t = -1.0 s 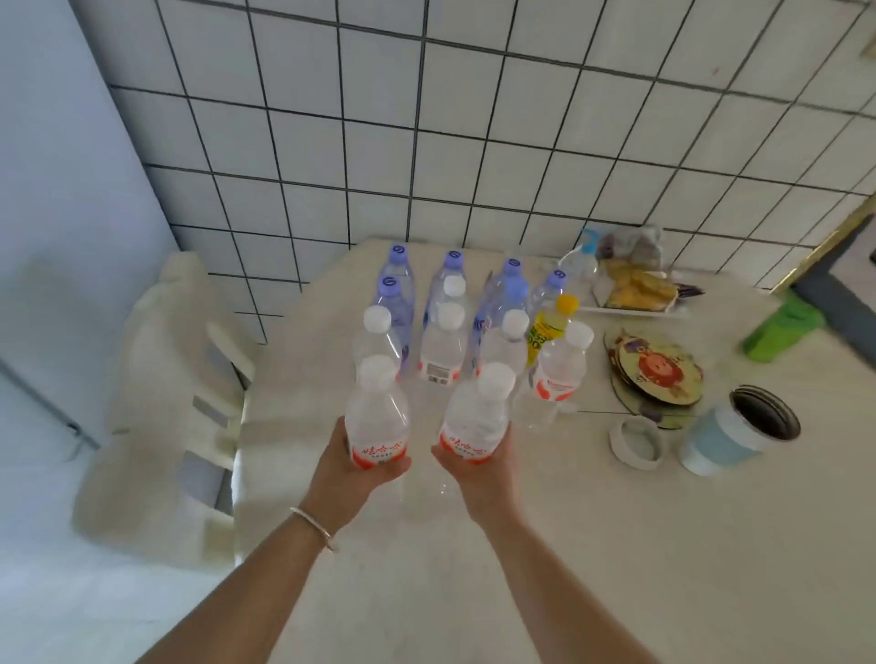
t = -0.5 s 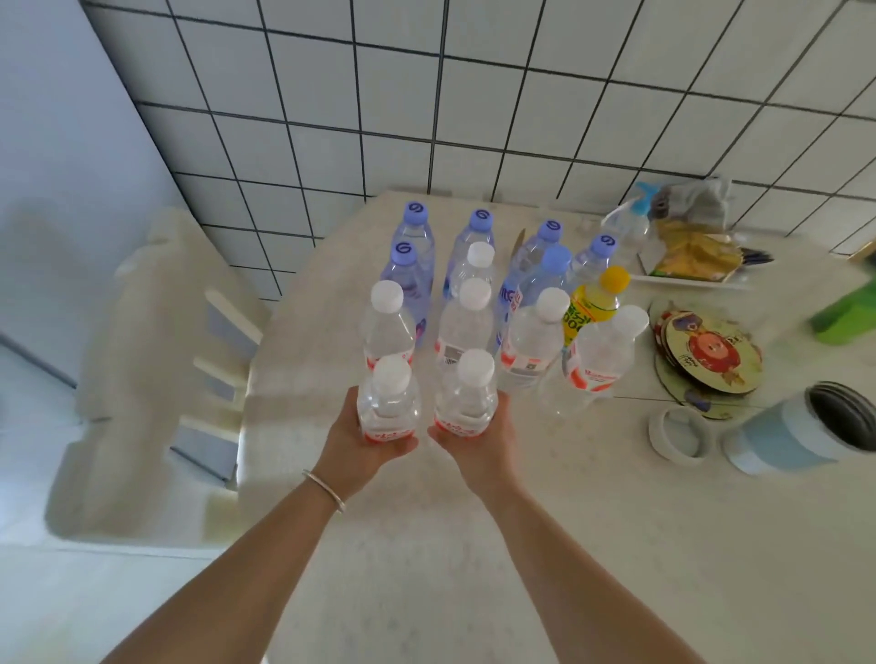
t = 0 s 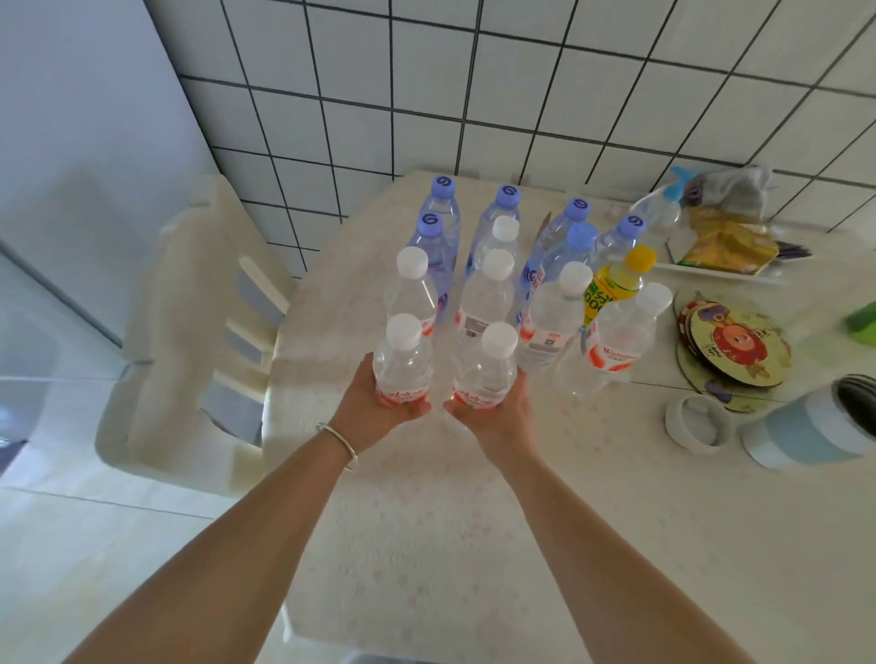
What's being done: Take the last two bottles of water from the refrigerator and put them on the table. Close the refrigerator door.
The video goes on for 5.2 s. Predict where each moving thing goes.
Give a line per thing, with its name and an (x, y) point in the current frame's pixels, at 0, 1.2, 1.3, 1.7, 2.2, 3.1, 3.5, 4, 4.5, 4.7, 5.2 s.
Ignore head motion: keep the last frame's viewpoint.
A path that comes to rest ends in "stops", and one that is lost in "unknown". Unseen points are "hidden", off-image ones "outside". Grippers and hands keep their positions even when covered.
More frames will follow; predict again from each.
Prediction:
clear water bottle with white cap and red label: (485, 370) (495, 411) (495, 411) (495, 411) hidden hidden hidden hidden hidden hidden hidden

